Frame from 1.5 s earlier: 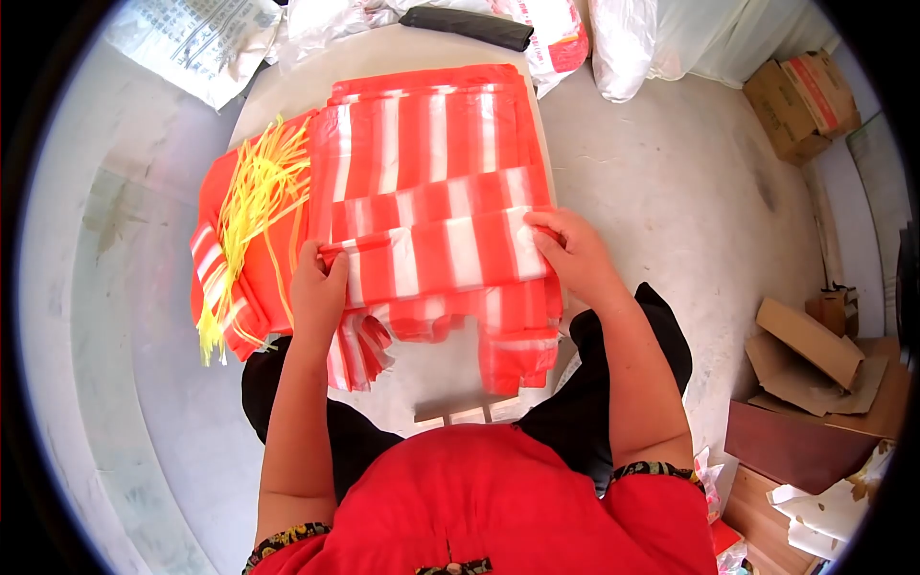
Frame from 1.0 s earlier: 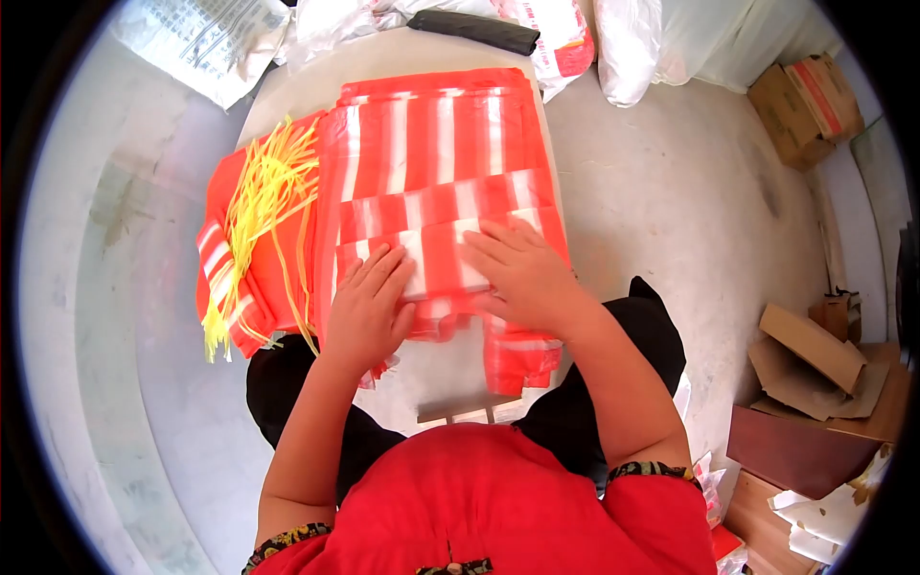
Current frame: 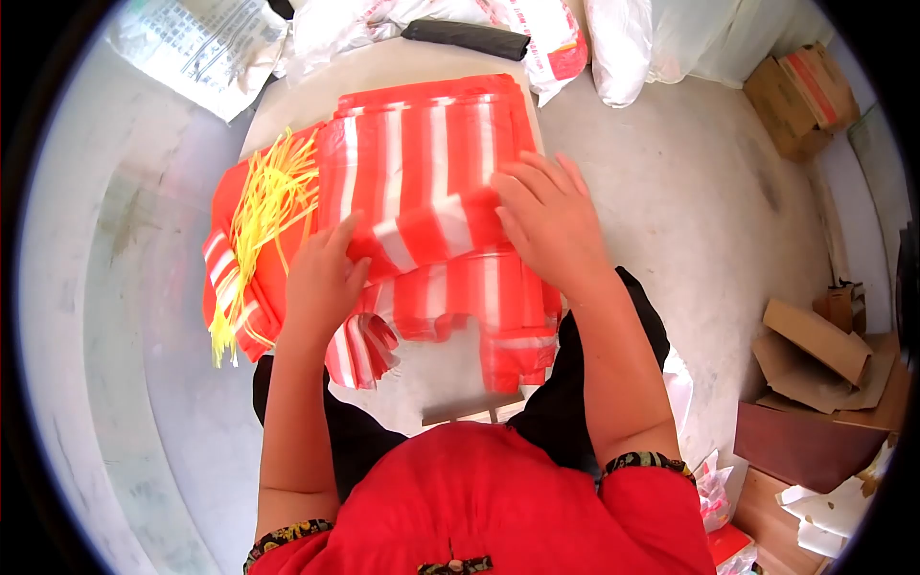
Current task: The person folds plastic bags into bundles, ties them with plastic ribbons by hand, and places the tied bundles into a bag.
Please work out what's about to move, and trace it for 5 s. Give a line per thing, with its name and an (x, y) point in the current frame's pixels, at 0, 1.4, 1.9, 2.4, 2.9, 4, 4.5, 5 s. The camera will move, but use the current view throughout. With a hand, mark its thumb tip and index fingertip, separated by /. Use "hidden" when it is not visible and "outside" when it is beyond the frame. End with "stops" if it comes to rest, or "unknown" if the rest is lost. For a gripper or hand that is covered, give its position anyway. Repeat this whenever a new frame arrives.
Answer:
folded red-and-white striped plastic bag bundle: (434, 233) (479, 220) (493, 277) (495, 281) (510, 267) (505, 251) (478, 263) (500, 259)
yellow plastic ribbon: (302, 250) (302, 250) (302, 250) (302, 250) (302, 250) (285, 245) (409, 237) (449, 211)
left hand: (364, 266)/(363, 224) (451, 274)/(460, 253) (481, 344)/(450, 282) (480, 358)/(471, 296) (512, 347)/(500, 287) (313, 259)/(319, 265) (482, 270)/(492, 259) (490, 269)/(485, 245)
right hand: (507, 217)/(498, 186) (544, 165)/(547, 148) (510, 235)/(504, 199) (528, 196)/(541, 159) (507, 251)/(533, 181) (503, 217)/(531, 170) (476, 235)/(499, 179) (507, 232)/(525, 188)

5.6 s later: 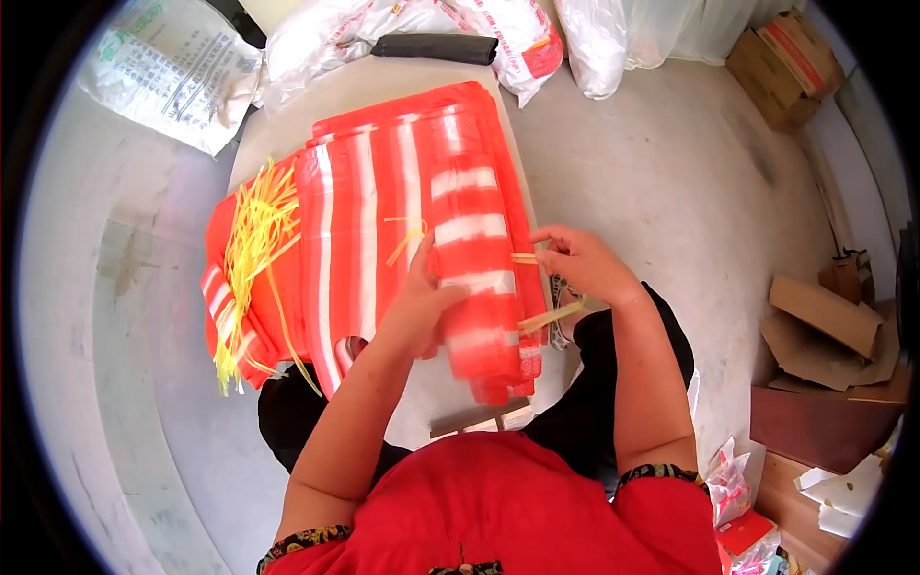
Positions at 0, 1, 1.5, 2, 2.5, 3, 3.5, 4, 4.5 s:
yellow plastic ribbon: (526, 259) (451, 251) (453, 245) (525, 233) (433, 235) (427, 237) (433, 233) (428, 232) (442, 242)
left hand: (466, 285)/(436, 244) (459, 284)/(445, 258) (421, 260)/(417, 253) (431, 263)/(441, 255) (432, 264)/(436, 257) (410, 260)/(413, 252) (426, 254)/(423, 232) (438, 250)/(435, 247) (439, 252)/(435, 249)
right hand: (539, 254)/(530, 242) (448, 231)/(443, 231) (451, 221)/(446, 223) (553, 194)/(554, 185) (454, 243)/(432, 223) (440, 259)/(429, 245) (436, 256)/(435, 248) (449, 244)/(446, 238) (459, 243)/(453, 239)

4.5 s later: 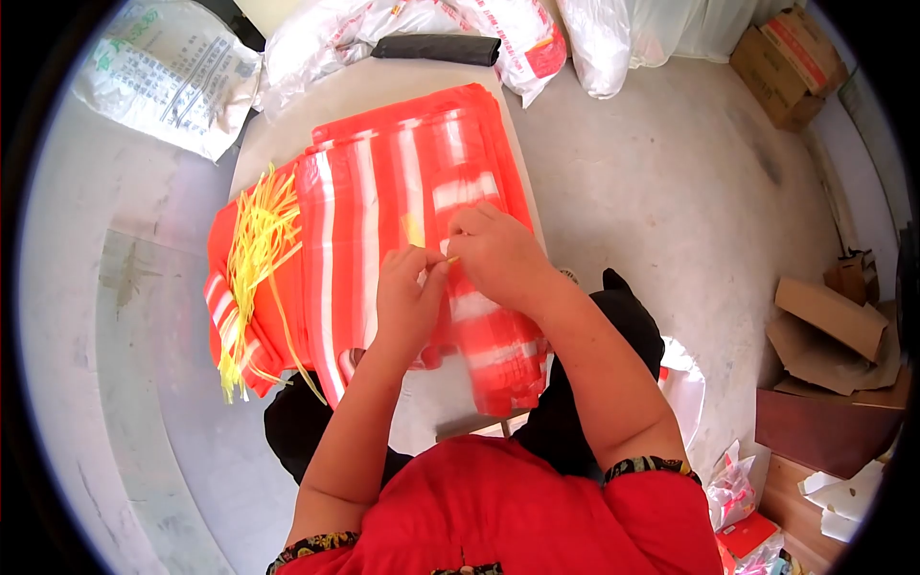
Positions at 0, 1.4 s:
left hand: (443, 265)/(438, 261) (442, 268)/(427, 281)
right hand: (463, 255)/(456, 251) (483, 253)/(483, 250)

